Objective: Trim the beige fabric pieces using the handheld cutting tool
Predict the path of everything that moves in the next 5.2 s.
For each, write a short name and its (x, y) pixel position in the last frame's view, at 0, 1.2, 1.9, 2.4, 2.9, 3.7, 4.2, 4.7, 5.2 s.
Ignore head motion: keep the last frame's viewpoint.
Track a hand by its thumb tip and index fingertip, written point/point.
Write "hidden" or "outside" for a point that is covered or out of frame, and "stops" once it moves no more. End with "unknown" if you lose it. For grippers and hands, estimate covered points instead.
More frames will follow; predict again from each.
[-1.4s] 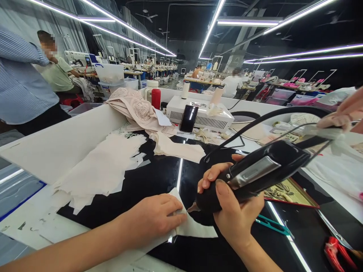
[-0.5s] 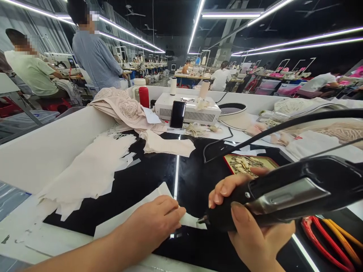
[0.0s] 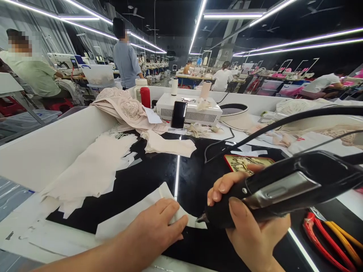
black handheld cutting tool: (281, 189) (247, 165) hidden hidden (282, 151) stops
beige fabric piece: (149, 212) (148, 216) (164, 216) (157, 218) (144, 222) (169, 145) (167, 147) stops
beige fabric piece: hidden hidden hidden hidden hidden hidden hidden (104, 165) (98, 170)
left hand: (179, 232)/(185, 217) (187, 237)/(188, 217) (181, 205)/(177, 201) (183, 192)/(177, 191) (155, 166)/(160, 156) (157, 130)/(153, 127) (157, 139)/(154, 135) (114, 149)/(111, 145) (115, 148)/(113, 147)
right hand: (228, 191)/(250, 170) (200, 169)/(217, 153) unknown

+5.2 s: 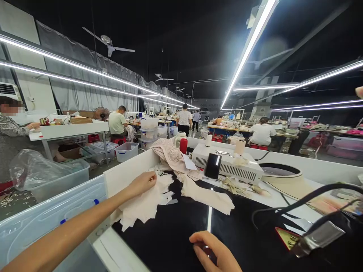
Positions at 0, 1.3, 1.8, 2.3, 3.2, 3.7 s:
beige fabric piece: (145, 196) (193, 240) (199, 253) (201, 255) (185, 251) (177, 259)
left hand: (160, 182)/(158, 180) (194, 218)/(190, 217) (198, 233)/(202, 232) (205, 238)/(197, 241) (198, 220)/(183, 230) (191, 225)/(179, 237)

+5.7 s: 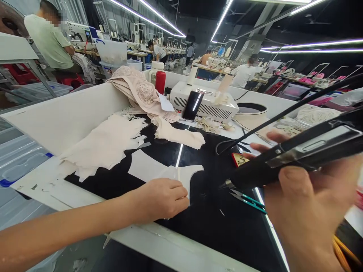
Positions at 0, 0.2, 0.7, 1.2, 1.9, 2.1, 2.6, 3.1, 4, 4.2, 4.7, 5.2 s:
black handheld cutting tool: (301, 155) (297, 153) (284, 182) (274, 181) (276, 182) (274, 182) (271, 182) (271, 181) (276, 175) (277, 175) (278, 176) (276, 178)
left hand: (183, 200)/(181, 206) (184, 198)/(181, 206) (184, 198)/(185, 204) (187, 199)/(187, 205) (188, 194)/(190, 196) (184, 195)/(189, 201) (183, 198)/(188, 202) (184, 197)/(186, 203) (184, 199)/(189, 203) (183, 198)/(188, 203) (183, 198)/(189, 203) (183, 200)/(189, 199)
right hand: (277, 160)/(319, 133) (253, 148)/(290, 126) (242, 177)/(269, 146) (235, 178)/(263, 147) (234, 178)/(259, 149) (236, 180)/(258, 149) (236, 179)/(245, 158) (234, 177)/(231, 172) (236, 173)/(260, 148) (237, 175)/(261, 148) (236, 172)/(260, 146) (231, 173)/(256, 147)

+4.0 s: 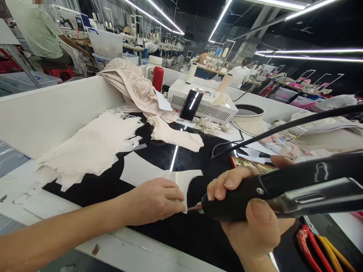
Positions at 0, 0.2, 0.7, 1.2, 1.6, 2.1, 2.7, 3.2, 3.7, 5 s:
black handheld cutting tool: (289, 190) (291, 190) (292, 191) (291, 194) (334, 201) (304, 168) (300, 167) (300, 167) (303, 168) (305, 179)
beige fabric piece: (159, 175) (159, 175) (159, 175) (159, 176) (159, 188) (153, 201) (150, 199) (151, 199) (151, 198) (154, 203)
left hand: (182, 207)/(187, 212) (181, 207)/(186, 212) (181, 207)/(187, 212) (181, 209)/(187, 208) (179, 229)/(183, 230) (194, 212)/(200, 210) (188, 210)/(197, 197) (190, 209)/(197, 198) (188, 206)/(197, 198) (179, 199)/(186, 201)
right hand: (251, 192)/(275, 161) (251, 195)/(276, 160) (249, 190)/(274, 158) (243, 191)/(270, 159) (247, 198)/(289, 168) (254, 166)/(277, 157) (249, 168)/(273, 159) (249, 167)/(270, 165) (253, 168)/(275, 164) (256, 175)/(284, 158)

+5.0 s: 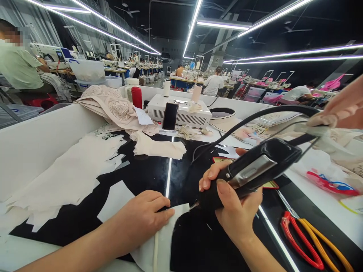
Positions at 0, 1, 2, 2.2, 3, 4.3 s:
black handheld cutting tool: (250, 172) (238, 167) (253, 177) (247, 178) (275, 212) (244, 188)
beige fabric piece: (142, 223) (146, 223) (144, 224) (144, 224) (140, 213) (143, 210)
left hand: (166, 213)/(175, 214) (166, 211)/(172, 217) (165, 212)/(175, 215) (165, 212)/(175, 215) (151, 225)/(165, 230) outside/(182, 231)
right hand: (216, 176)/(235, 157) (210, 168)/(228, 147) (218, 177)/(237, 151) (217, 176)/(236, 152) (225, 205)/(253, 176) (204, 188)/(227, 162)

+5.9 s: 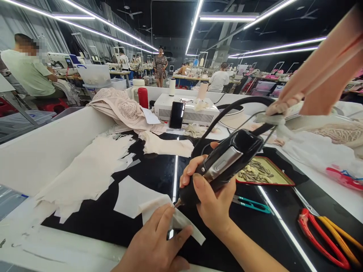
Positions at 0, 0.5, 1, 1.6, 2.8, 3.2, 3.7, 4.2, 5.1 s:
black handheld cutting tool: (222, 165) (226, 163) (272, 179) (284, 189) (285, 192) (275, 185) (252, 175) (240, 168) (247, 169)
beige fabric piece: (153, 206) (156, 206) (158, 206) (157, 221) (154, 217) stops
left hand: (188, 257)/(193, 224) (163, 225)/(175, 217) (169, 211)/(175, 207) (182, 226)/(185, 236) (188, 241)/(192, 224) (185, 244)/(191, 225) (186, 245)/(191, 225) (188, 246)/(191, 226) (180, 241)/(182, 220)
right hand: (191, 171)/(209, 157) (197, 166)/(213, 155) (233, 181)/(248, 154) (239, 192)/(258, 160) (235, 198)/(249, 175) (230, 190)/(250, 162) (216, 178)/(233, 154) (207, 171)/(225, 152) (212, 173)/(233, 150)

